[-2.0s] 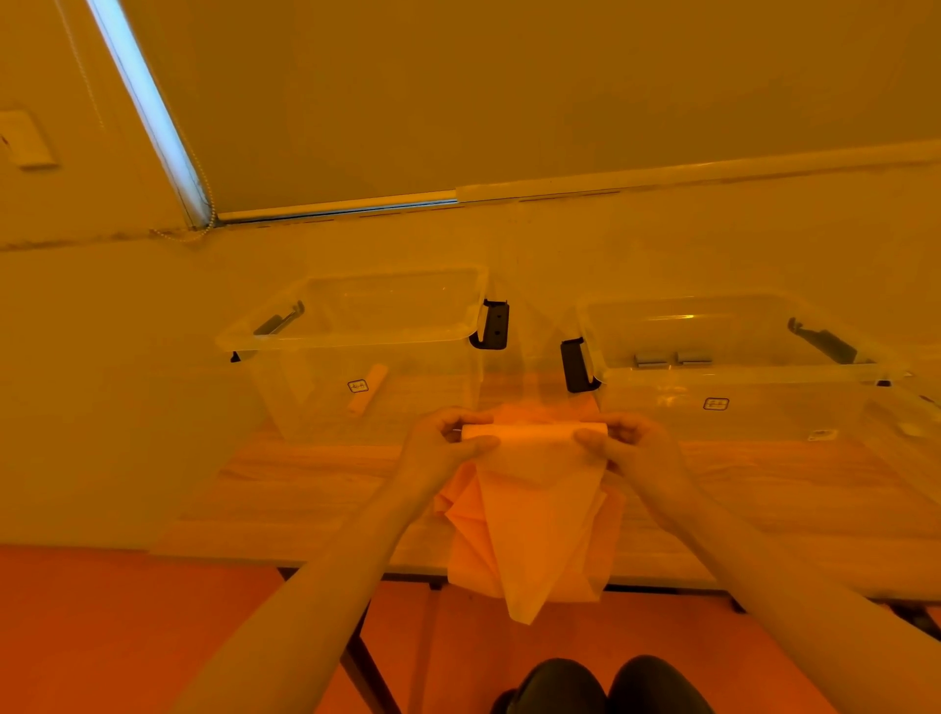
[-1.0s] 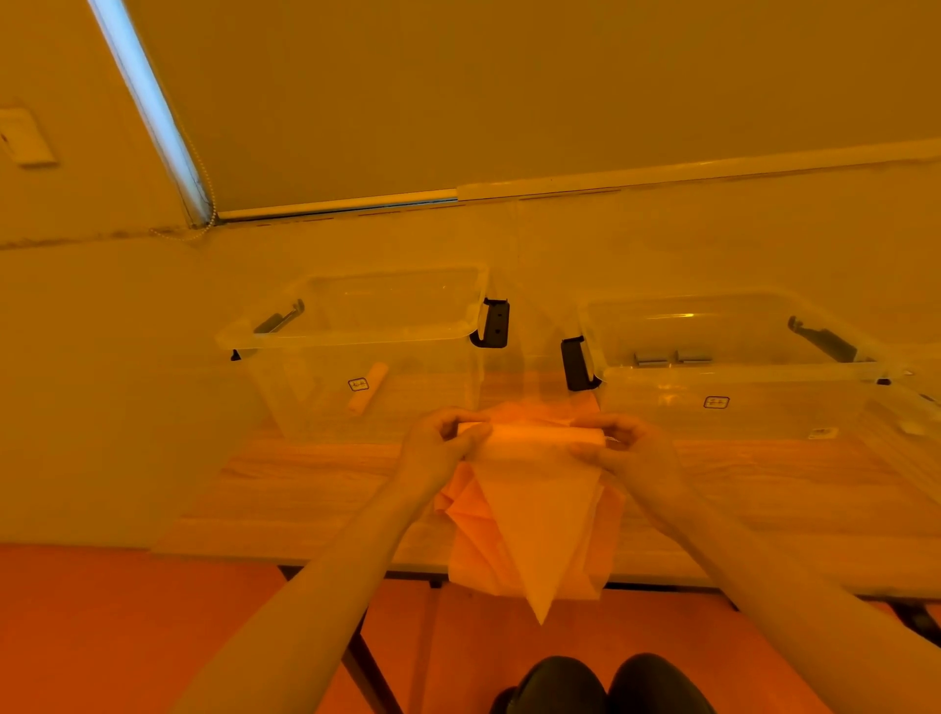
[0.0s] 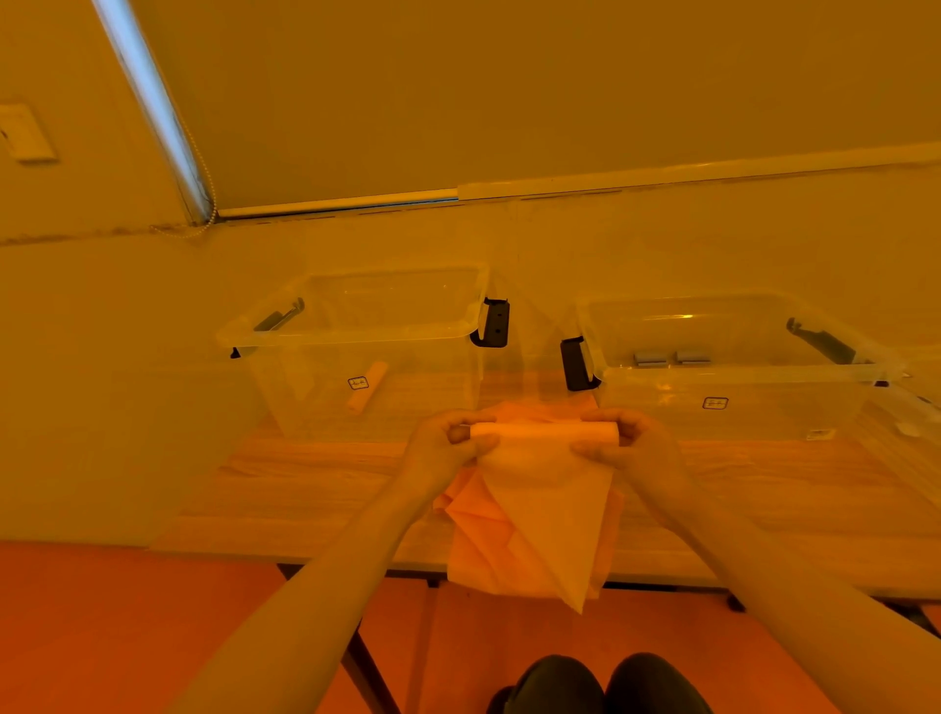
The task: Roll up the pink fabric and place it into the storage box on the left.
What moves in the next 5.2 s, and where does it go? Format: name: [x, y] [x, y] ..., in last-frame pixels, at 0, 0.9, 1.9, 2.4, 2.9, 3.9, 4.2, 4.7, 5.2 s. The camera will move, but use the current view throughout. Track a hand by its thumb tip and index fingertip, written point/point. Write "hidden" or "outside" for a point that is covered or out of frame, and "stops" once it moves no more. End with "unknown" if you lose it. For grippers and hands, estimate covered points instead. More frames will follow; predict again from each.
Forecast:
pink fabric strip: [547, 471] [553, 471] [555, 464] [553, 455] [560, 452] [557, 448] [562, 450] [558, 464] [558, 473]
left hand: [494, 434]/[495, 414] [496, 434]/[496, 414] [497, 424]/[501, 411] [495, 419]/[499, 421] [502, 437]/[505, 419] [500, 426]/[504, 410] [512, 438]/[510, 412] [510, 437]/[508, 417] [511, 438]/[513, 424]

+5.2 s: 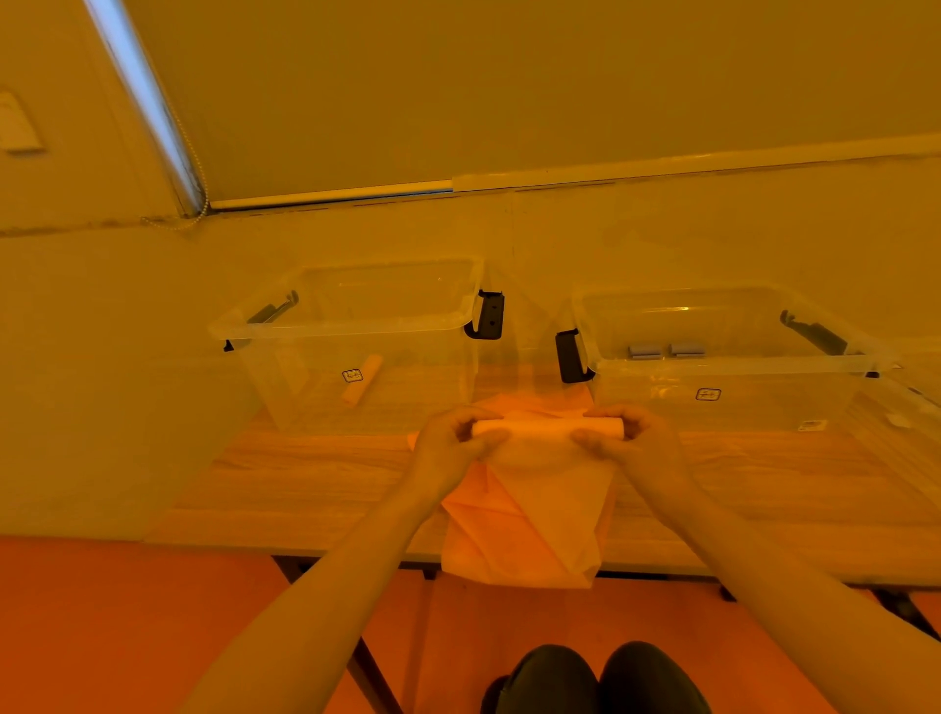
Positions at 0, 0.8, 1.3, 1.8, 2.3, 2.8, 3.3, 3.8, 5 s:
pink fabric strip: [551, 464] [552, 473] [552, 467] [549, 468] [551, 464] [548, 454] [545, 453] [541, 450] [523, 449]
left hand: [504, 429]/[506, 416] [510, 433]/[507, 410] [506, 429]/[502, 405] [500, 424]/[502, 415] [501, 425]/[500, 410] [503, 418]/[502, 409] [502, 422]/[498, 411] [507, 438]/[499, 417] [497, 452]/[489, 433]
right hand: [572, 431]/[584, 411] [572, 428]/[583, 415] [574, 426]/[585, 410] [571, 433]/[583, 409] [574, 437]/[580, 409] [578, 427]/[582, 401] [576, 427]/[579, 415] [574, 428]/[574, 422] [552, 447]/[553, 434]

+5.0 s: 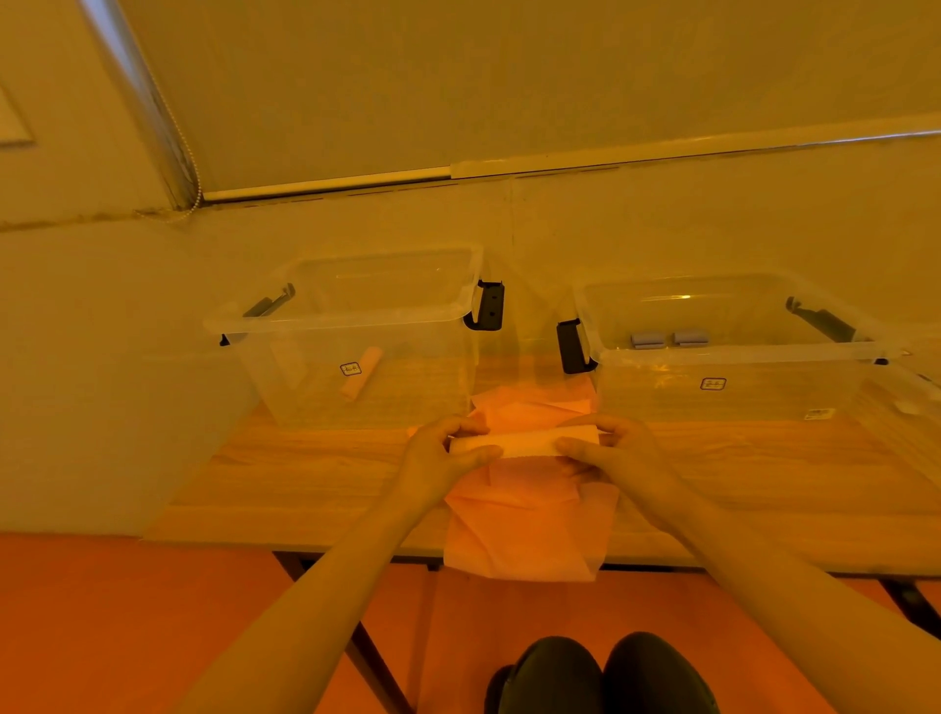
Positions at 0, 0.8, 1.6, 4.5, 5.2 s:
pink fabric strip: [525, 442] [517, 415] [404, 250] [380, 375] [380, 375]
left hand: [498, 445]/[490, 426] [483, 441]/[487, 415] [391, 296]/[388, 273] [343, 321]/[356, 310] [367, 230]/[370, 208]
right hand: [555, 440]/[556, 426] [546, 404]/[547, 377] [414, 220]/[421, 188] [384, 337]/[388, 330] [380, 228]/[388, 199]

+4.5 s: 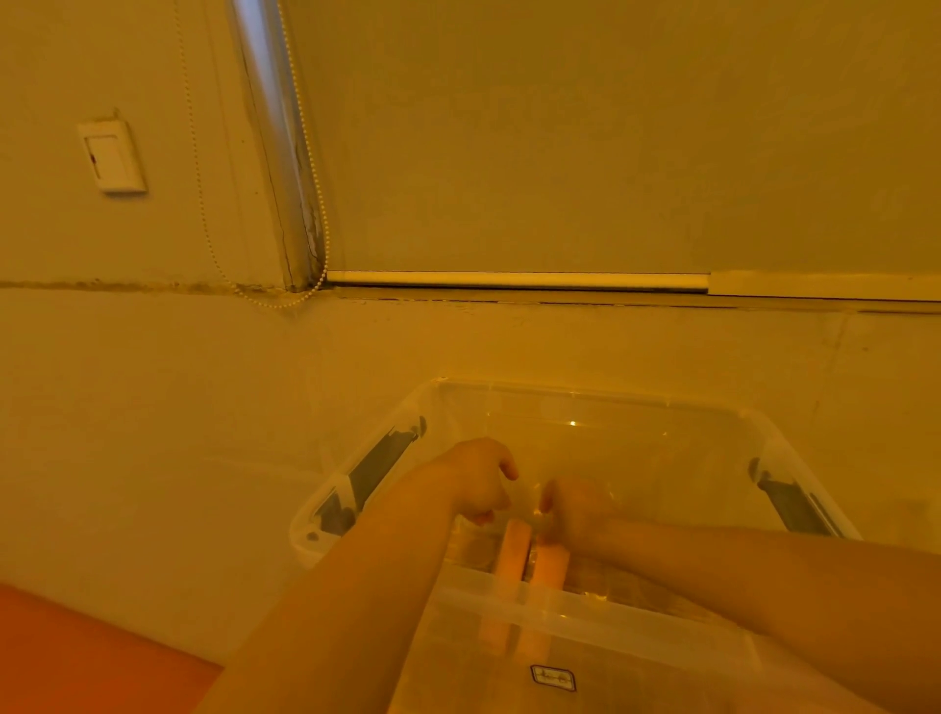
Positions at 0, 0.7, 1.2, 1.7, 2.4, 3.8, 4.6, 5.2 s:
left hand: [501, 502]/[518, 478] [655, 413]/[657, 362] outside outside outside outside outside outside
right hand: [545, 518]/[546, 498] [676, 406]/[684, 345] outside outside outside outside outside outside

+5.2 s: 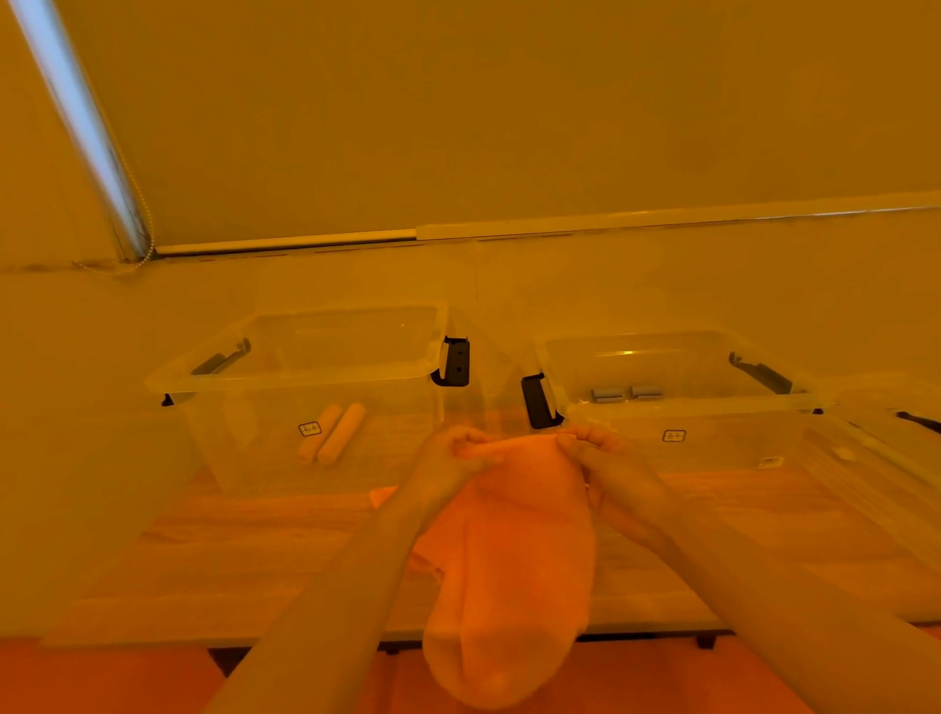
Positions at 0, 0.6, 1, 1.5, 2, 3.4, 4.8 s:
pink fabric strip: [518, 552] [505, 487] [468, 356] [466, 265] [451, 375] [508, 527] [517, 510]
left hand: [504, 452]/[499, 441] [445, 364]/[447, 362] [394, 178]/[391, 186] [361, 69]/[360, 66] [386, 241]/[389, 237] [443, 510]/[441, 501] [449, 401]/[442, 386]
right hand: [558, 442]/[545, 437] [541, 341]/[532, 331] [519, 163]/[509, 159] [505, 58]/[515, 45] [506, 240]/[501, 232] [560, 486]/[557, 484] [544, 395]/[542, 382]

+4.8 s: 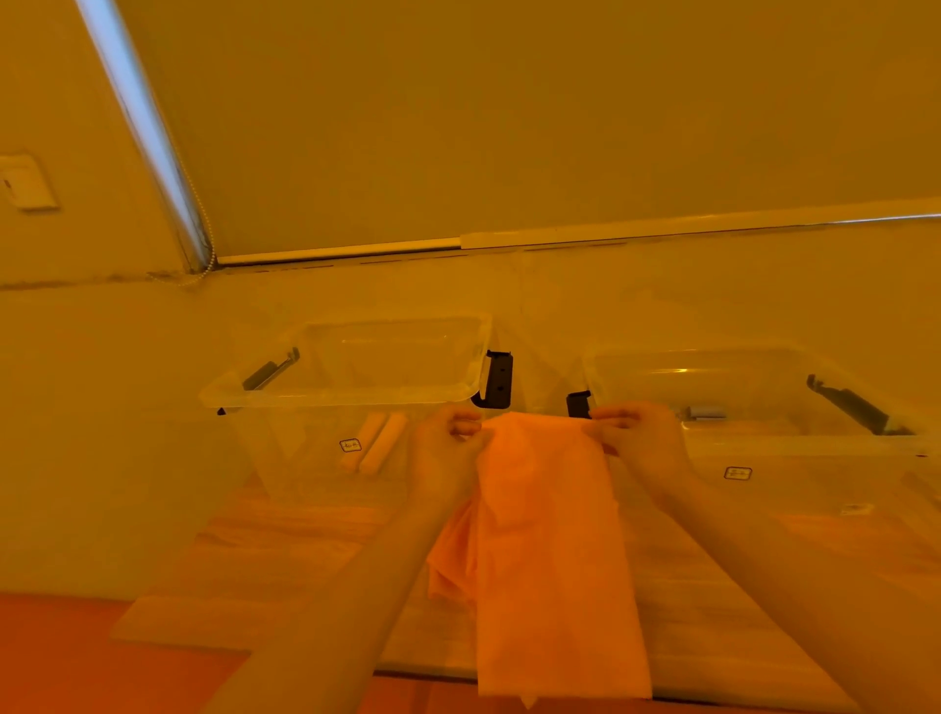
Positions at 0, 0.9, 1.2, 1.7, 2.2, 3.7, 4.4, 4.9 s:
pink fabric strip: [556, 552] [566, 461] [561, 519] [575, 584] [573, 576] [566, 573] [575, 584] [574, 586]
left hand: [488, 428]/[481, 413] [491, 331]/[479, 306] [504, 493]/[511, 452] [514, 610]/[513, 538] [516, 572]/[499, 528] [503, 520]/[508, 523] [505, 534]/[515, 529] [502, 523]/[515, 528]
right hand: [590, 424]/[588, 410] [618, 326]/[618, 302] [621, 489]/[604, 458] [633, 595]/[630, 573] [615, 562]/[619, 538] [612, 527]/[607, 525] [628, 534]/[612, 524] [631, 520]/[613, 527]

